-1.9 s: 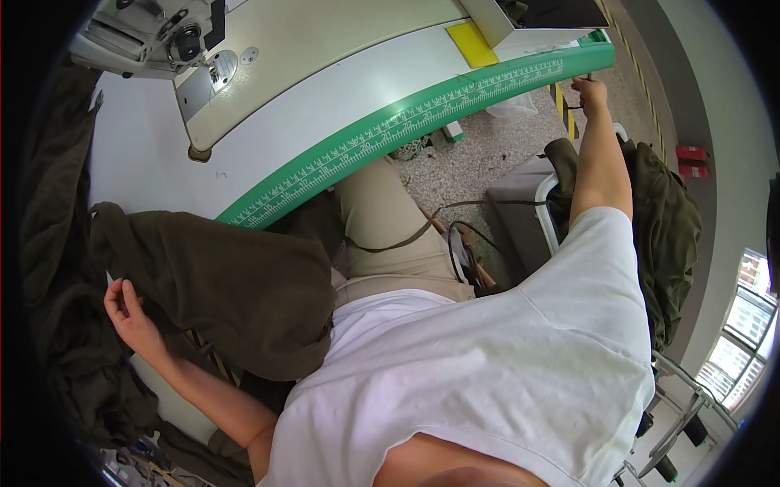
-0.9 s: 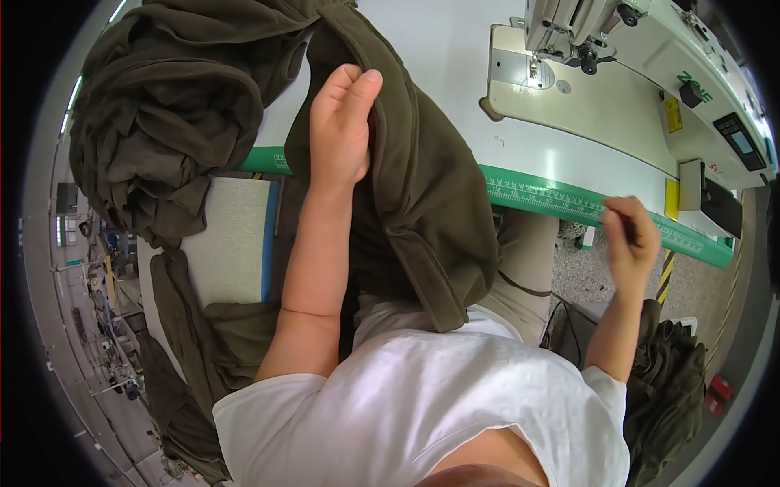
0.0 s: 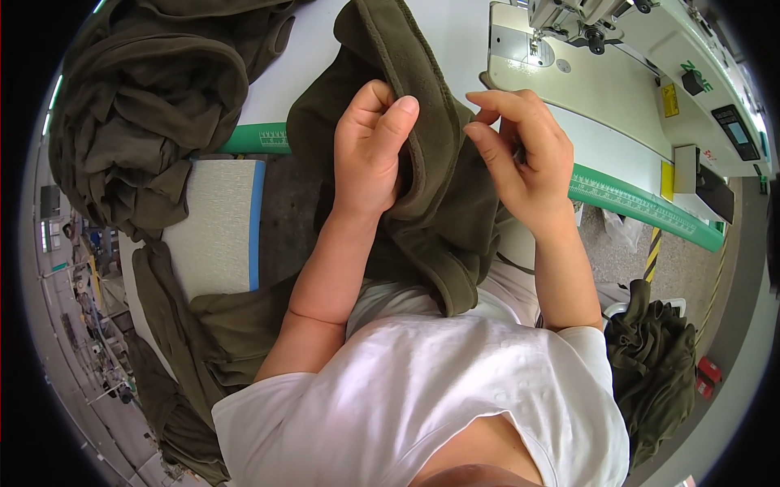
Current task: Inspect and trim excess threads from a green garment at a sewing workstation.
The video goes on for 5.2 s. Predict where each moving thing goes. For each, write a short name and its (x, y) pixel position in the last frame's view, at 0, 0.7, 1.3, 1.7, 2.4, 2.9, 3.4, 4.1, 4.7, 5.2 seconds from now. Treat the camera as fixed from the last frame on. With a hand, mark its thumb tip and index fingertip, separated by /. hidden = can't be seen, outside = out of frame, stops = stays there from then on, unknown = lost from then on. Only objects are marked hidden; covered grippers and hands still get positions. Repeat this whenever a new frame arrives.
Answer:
olive green garment: (427, 164) (445, 176) (438, 177) (399, 178) (402, 180) (407, 182) (405, 179) (410, 180) stops
black thread snips: (517, 144) (495, 136) (570, 112) (453, 171) (448, 132) (451, 128) (453, 125) (451, 122) (460, 132) (457, 134)
left hand: (411, 96)/(405, 112) (439, 135)/(413, 144) (427, 133)/(404, 143) (362, 108)/(349, 118) (392, 130)/(398, 140) (394, 125)/(396, 143) (394, 113)/(398, 137) (401, 117)/(403, 143) (409, 118)/(404, 144) (411, 117)/(406, 143)
right hand: (481, 114)/(491, 112) (478, 113)/(477, 111) (516, 102)/(514, 114) (413, 170)/(432, 161) (410, 133)/(416, 135) (408, 136)/(423, 144) (418, 131)/(431, 142) (422, 127)/(435, 140) (450, 142)/(468, 129) (450, 143)/(466, 130)

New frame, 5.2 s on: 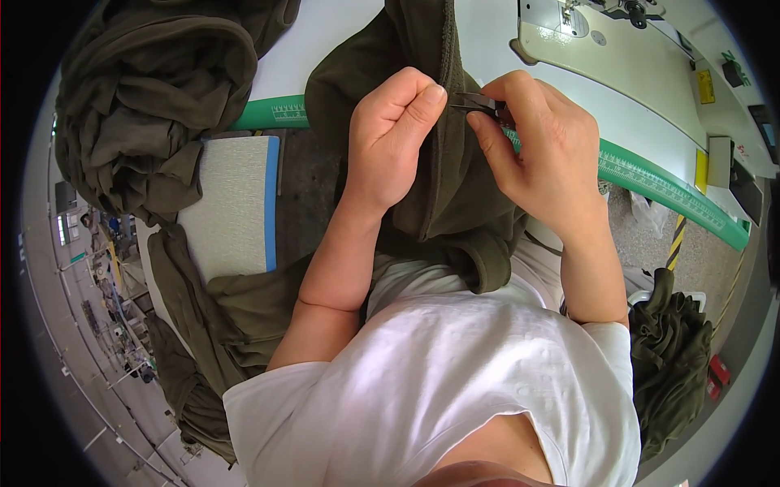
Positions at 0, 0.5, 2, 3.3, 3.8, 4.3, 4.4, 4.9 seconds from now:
right hand: (482, 116)/(500, 102) (475, 117)/(491, 101) (461, 97)/(466, 109) (488, 122)/(496, 101) (486, 123)/(495, 102) (488, 124)/(494, 103) (485, 124)/(491, 102) (484, 114)/(484, 102)

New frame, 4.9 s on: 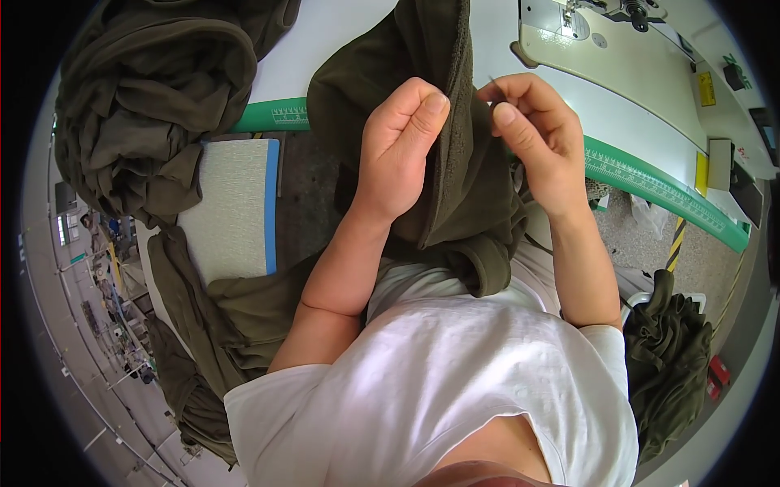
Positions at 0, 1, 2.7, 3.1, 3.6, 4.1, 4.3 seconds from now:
black thread snips: (500, 100) (488, 113) (484, 95) (484, 98) (489, 99) stops
left hand: (438, 94)/(441, 125) (415, 96)/(419, 124) (419, 92)/(425, 114) (424, 95)/(430, 115) stops
right hand: (485, 119)/(486, 107) (440, 123)/(456, 122) (445, 101)/(452, 110) (447, 103)/(458, 112) (449, 107)/(460, 115) stops

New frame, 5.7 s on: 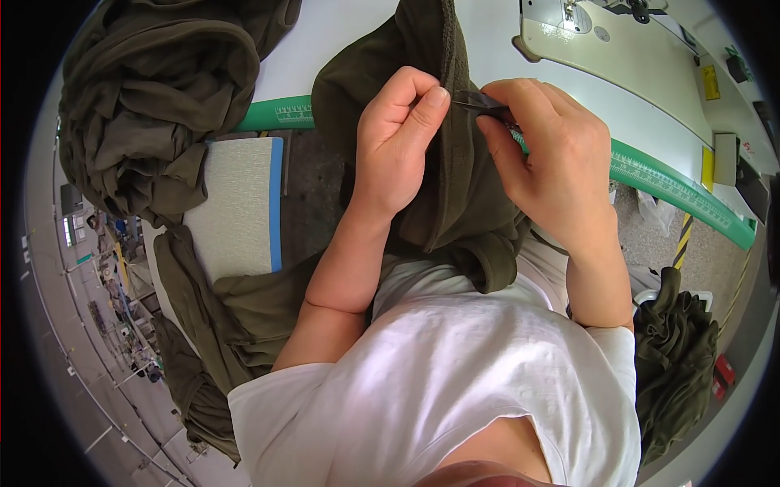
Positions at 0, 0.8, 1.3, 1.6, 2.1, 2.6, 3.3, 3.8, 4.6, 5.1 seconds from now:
olive green garment: (451, 158) (451, 157) (450, 153) (450, 153) (459, 155) (467, 153) (464, 153) (468, 156) (462, 159) (447, 149)
black thread snips: (490, 107) (487, 105) (487, 104) (487, 104) (510, 120) (534, 107) (531, 96) (534, 90) (529, 96) (514, 105)
left hand: (440, 90)/(440, 110) (432, 88)/(437, 111) (430, 85)/(440, 102) (430, 86)/(440, 103) (454, 89)/(458, 109) (445, 88)/(459, 87) (456, 84)/(449, 90) (463, 91)/(452, 95) (462, 112)/(459, 88) (438, 78)/(432, 57)
right hand: (498, 121)/(502, 101) (485, 121)/(487, 101) (471, 122)/(474, 105) (470, 119)/(477, 100) (477, 136)/(494, 106) (473, 114)/(496, 87) (485, 104)/(489, 112) (492, 102)/(493, 109) (479, 110)/(481, 113) (466, 115)/(477, 113)

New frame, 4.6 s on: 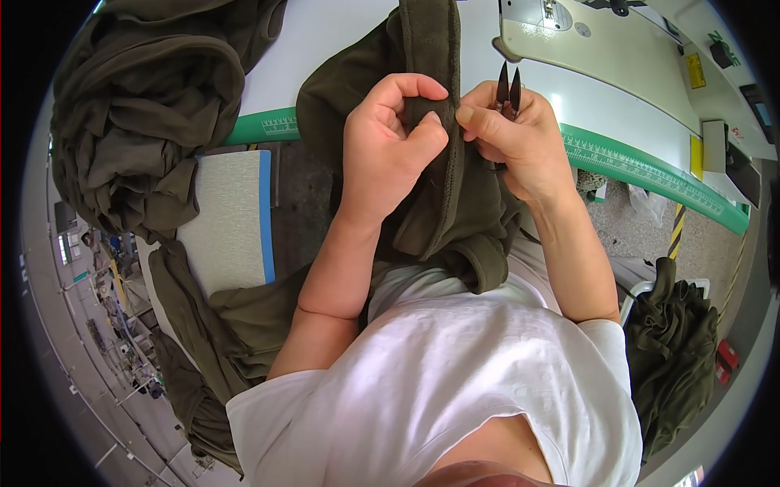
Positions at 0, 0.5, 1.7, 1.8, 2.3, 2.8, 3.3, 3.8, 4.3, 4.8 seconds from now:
olive green garment: (445, 164) (430, 155) (450, 157) (453, 158) (467, 169) (456, 167) (457, 171) (416, 168) (407, 169) (417, 172)
black thread snips: (508, 97) (494, 108) (531, 107) (531, 108) (544, 117) (519, 133) (506, 133) (485, 129) (470, 134) (467, 129)
left hand: (443, 118)/(438, 94) (417, 86)/(410, 65) (445, 105)/(384, 24) (445, 104)/(382, 23) (461, 129)/(425, 39) (456, 126)/(416, 38) (450, 130)/(435, 57) (416, 122)/(403, 98) (404, 137)/(398, 131) (413, 139)/(412, 136)
right hand: (459, 114)/(462, 118) (446, 121)/(458, 117) (496, 105)/(488, 120) (499, 102)/(493, 116) (516, 94)/(508, 97) (482, 139)/(484, 135) (474, 137)/(472, 140) (442, 131)/(451, 124) (424, 140)/(427, 133) (429, 142)/(444, 148)

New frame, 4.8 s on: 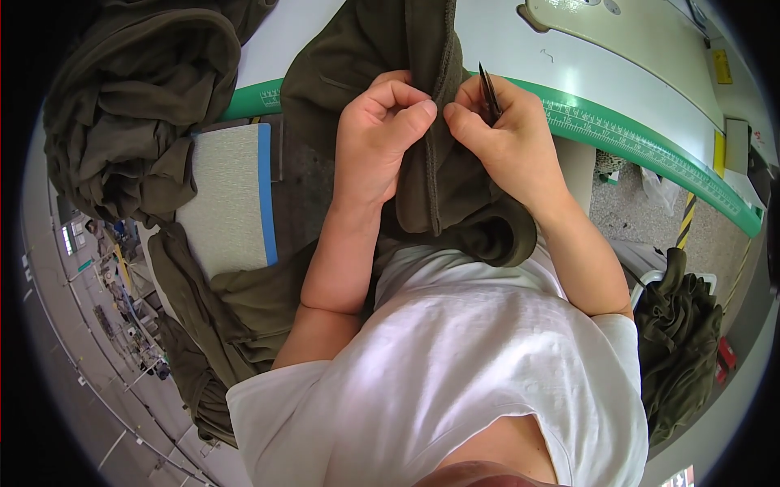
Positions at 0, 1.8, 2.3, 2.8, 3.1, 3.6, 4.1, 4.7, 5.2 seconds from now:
olive green garment: (433, 146) (440, 153) (439, 155) (440, 154) (438, 151) (441, 149) (443, 149) (449, 159) (442, 98)
black thread snips: (490, 100) (487, 121) (489, 122) (489, 119) (484, 112) (488, 110) (489, 109) (488, 115) (510, 108)
left hand: (429, 108)/(427, 105) (436, 99)/(443, 102) (436, 97)/(443, 104) (437, 96)/(444, 103) (434, 92)/(444, 101) (437, 93)/(444, 99) (438, 91)/(448, 100) (443, 104)/(450, 111) (446, 97)/(452, 97)
right hand: (447, 113)/(463, 120) (474, 131)/(460, 129) (474, 133)/(460, 128) (476, 131)/(462, 129) (473, 124)/(457, 122) (479, 124)/(462, 122) (477, 122)/(462, 121) (478, 129)/(472, 134) (457, 125)/(490, 107)

